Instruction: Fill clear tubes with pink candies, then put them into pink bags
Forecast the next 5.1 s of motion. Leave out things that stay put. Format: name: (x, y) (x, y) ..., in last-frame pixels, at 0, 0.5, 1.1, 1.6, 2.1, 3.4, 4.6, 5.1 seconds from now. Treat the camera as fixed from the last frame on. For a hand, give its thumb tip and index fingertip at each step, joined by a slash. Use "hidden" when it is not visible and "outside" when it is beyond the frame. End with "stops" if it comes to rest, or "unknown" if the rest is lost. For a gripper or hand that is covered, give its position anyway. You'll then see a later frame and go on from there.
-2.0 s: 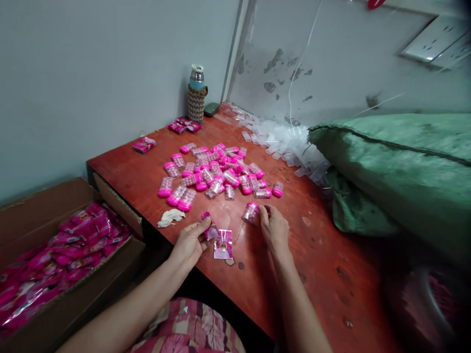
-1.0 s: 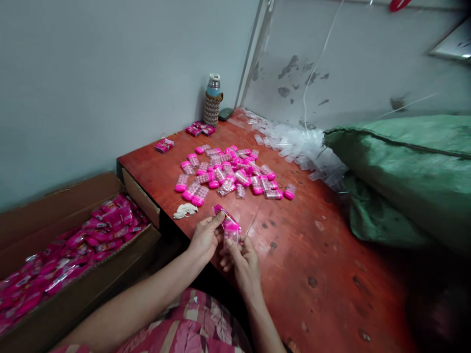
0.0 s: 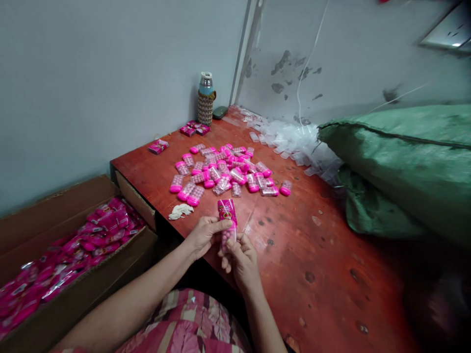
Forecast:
pink printed bag: (227, 214) (227, 217) (221, 226) hidden hidden hidden hidden hidden
clear candy tube with pink cap: (286, 187) (286, 187) (286, 187) (286, 187) (286, 187) (288, 210) (239, 237) (238, 236)
pink printed bag: (228, 237) (228, 237) (228, 237) (228, 237) (232, 237) (213, 222) (233, 217) (236, 217)
left hand: (232, 223)/(230, 232) (234, 225)/(233, 234) (228, 238)/(227, 247) (221, 246)/(218, 224) (227, 241)/(234, 233) (214, 216)/(215, 222) (239, 225)/(236, 234) (242, 227)/(240, 236)
right hand: (229, 238)/(228, 241) (230, 239)/(231, 240) (227, 242)/(229, 237) (247, 236)/(245, 237) (241, 237)/(244, 232) (280, 216)/(283, 220) (235, 244)/(234, 248) (236, 244)/(232, 250)

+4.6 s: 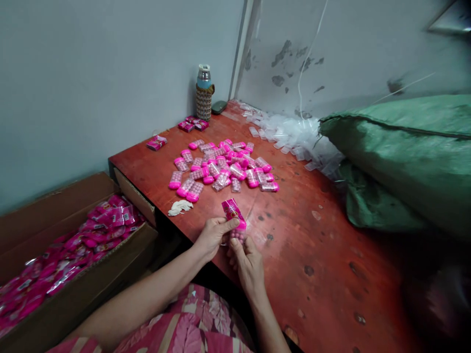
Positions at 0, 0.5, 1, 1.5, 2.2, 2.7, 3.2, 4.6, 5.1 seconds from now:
pink printed bag: (233, 212) (236, 212) (241, 216) (236, 221) hidden hidden hidden hidden hidden
clear candy tube with pink cap: (194, 191) (194, 191) (194, 191) (194, 191) (194, 191) (194, 191) (194, 191) (209, 200) (212, 216)
pink printed bag: (230, 234) (230, 234) (230, 234) (230, 234) (230, 234) (235, 231) (232, 223) (185, 207) (200, 199)
left hand: (238, 220)/(236, 229) (242, 222)/(239, 231) (243, 227)/(243, 234) (243, 234)/(242, 244) (230, 233)/(233, 225) (233, 233)/(238, 219) (232, 223)/(236, 227) (180, 204)/(178, 203) (196, 197)/(197, 204)
right hand: (234, 239)/(233, 243) (236, 239)/(232, 244) (239, 235)/(233, 243) (240, 235)/(243, 237) (255, 234)/(252, 239) (244, 227)/(247, 219) (244, 219)/(247, 213) (212, 205)/(213, 200) (206, 223)/(206, 228)

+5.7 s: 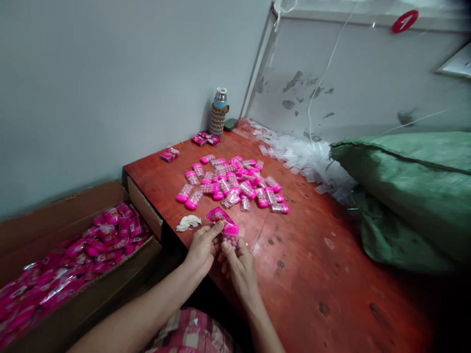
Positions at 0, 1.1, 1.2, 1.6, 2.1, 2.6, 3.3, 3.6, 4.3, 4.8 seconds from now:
pink printed bag: (220, 219) (235, 223) (236, 223) (231, 228) hidden hidden hidden hidden hidden hidden
clear candy tube with pink cap: (280, 208) (280, 208) (280, 208) (280, 208) (280, 208) (280, 208) (280, 208) (280, 208) (280, 230) (267, 241)
pink printed bag: (236, 255) (236, 255) (236, 255) (236, 255) (236, 255) (236, 255) (250, 251) (248, 244) (230, 241) (230, 236)
left hand: (224, 223)/(223, 228) (239, 238)/(240, 246) (238, 236)/(239, 246) (238, 243)/(239, 255) (183, 234)/(186, 220) (197, 228)/(201, 219) (243, 258)/(250, 245) (251, 251)/(252, 260) (235, 238)/(234, 241) (229, 231)/(229, 233)
right hand: (226, 243)/(226, 250) (233, 244)/(230, 253) (233, 244)/(230, 252) (238, 245)/(241, 241) (250, 243)/(247, 246) (258, 248)/(254, 254) (257, 251)/(259, 246) (260, 242)/(259, 239) (294, 224)/(291, 218) (267, 241)/(264, 242)

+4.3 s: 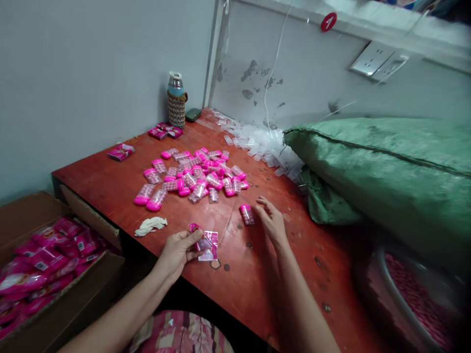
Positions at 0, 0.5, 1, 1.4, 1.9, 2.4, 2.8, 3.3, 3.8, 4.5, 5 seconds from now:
clear candy tube with pink cap: (247, 215) (235, 229) (215, 244) (217, 244) (216, 244) (216, 243) (219, 245) (214, 246) (211, 248) (210, 251) (211, 252)
pink printed bag: (199, 236) (198, 232) (204, 227) (210, 224) (211, 224) (211, 224) (216, 224) (211, 226) (205, 228) (208, 232) (207, 232)
left hand: (202, 232)/(202, 236) (196, 227)/(196, 229) (205, 227)/(205, 231) (215, 234)/(214, 232) (217, 234)/(215, 242) (216, 234)/(216, 243) (217, 237)/(217, 247) (214, 238)/(213, 248) (211, 237)/(212, 244) (212, 244)/(213, 255) (211, 243)/(211, 252)
right hand: (257, 207)/(255, 202) (233, 228)/(231, 230) (214, 250)/(213, 250) (215, 249)/(213, 250) (214, 249)/(214, 250) (213, 248)/(211, 252) (218, 248)/(215, 249) (215, 248)/(210, 251) (211, 252)/(212, 250) (214, 251)/(211, 257) (213, 252)/(212, 253)

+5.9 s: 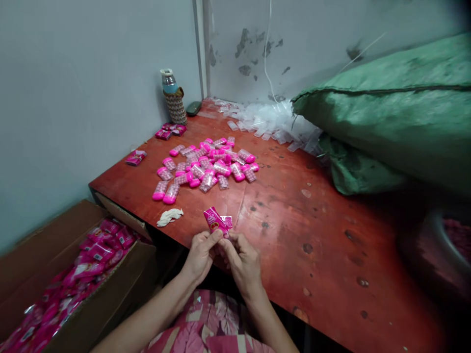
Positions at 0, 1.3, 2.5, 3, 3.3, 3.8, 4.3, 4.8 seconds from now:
clear candy tube with pink cap: (224, 238) (223, 252) (231, 234) (224, 227) (64, 238) hidden hidden hidden
pink printed bag: (214, 220) (219, 226) (227, 216) (221, 221) (64, 238) hidden hidden hidden
pink printed bag: hidden hidden hidden hidden (223, 230) (223, 230) (223, 230) (227, 219)
left hand: (222, 230)/(223, 243) (226, 248)/(229, 247) (228, 221)/(231, 231) (220, 227)/(223, 233) (107, 232)/(127, 213) (173, 218)/(175, 209) (223, 229)/(227, 222) (224, 225)/(229, 224)
right hand: (225, 241)/(222, 237) (235, 237)/(232, 240) (236, 241)/(236, 237) (230, 235)/(235, 235) (246, 227)/(244, 231) (240, 233)/(238, 241) (245, 233)/(244, 238) (231, 219)/(235, 210)

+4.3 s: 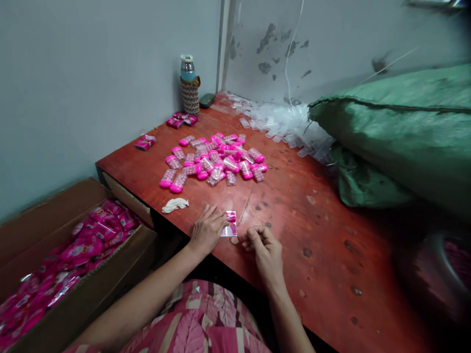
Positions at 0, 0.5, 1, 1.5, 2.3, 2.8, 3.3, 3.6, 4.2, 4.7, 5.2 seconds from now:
clear candy tube with pink cap: (258, 174) (258, 174) (256, 171) (256, 195) (235, 225) (239, 222) (237, 224) (233, 218) hidden hidden hidden
pink printed bag: (229, 224) (234, 214) (220, 212) (218, 210) (228, 210) (235, 208) (233, 206) (232, 214) hidden hidden hidden
pink printed bag: hidden hidden (225, 225) (225, 225) (225, 225) (225, 225) (225, 225) (225, 225) (225, 225) (235, 218) (223, 210)
left hand: (227, 223)/(232, 217) (232, 219)/(236, 219) (222, 211)/(221, 218) (219, 204)/(219, 208) (228, 206)/(227, 212) (240, 214)/(239, 222) (238, 217)/(239, 224) (237, 227)/(238, 233) (233, 227)/(235, 217) (231, 226)/(237, 216) (224, 212)/(230, 218)
right hand: (251, 229)/(249, 235) (240, 214)/(243, 206) (253, 174)/(257, 169) (256, 198)/(261, 198) (235, 231)/(236, 229) (239, 230)/(240, 230) (241, 232)/(241, 225) (238, 230)/(242, 228) (247, 227)/(244, 232) (240, 220)/(242, 214) (232, 211)/(238, 208)

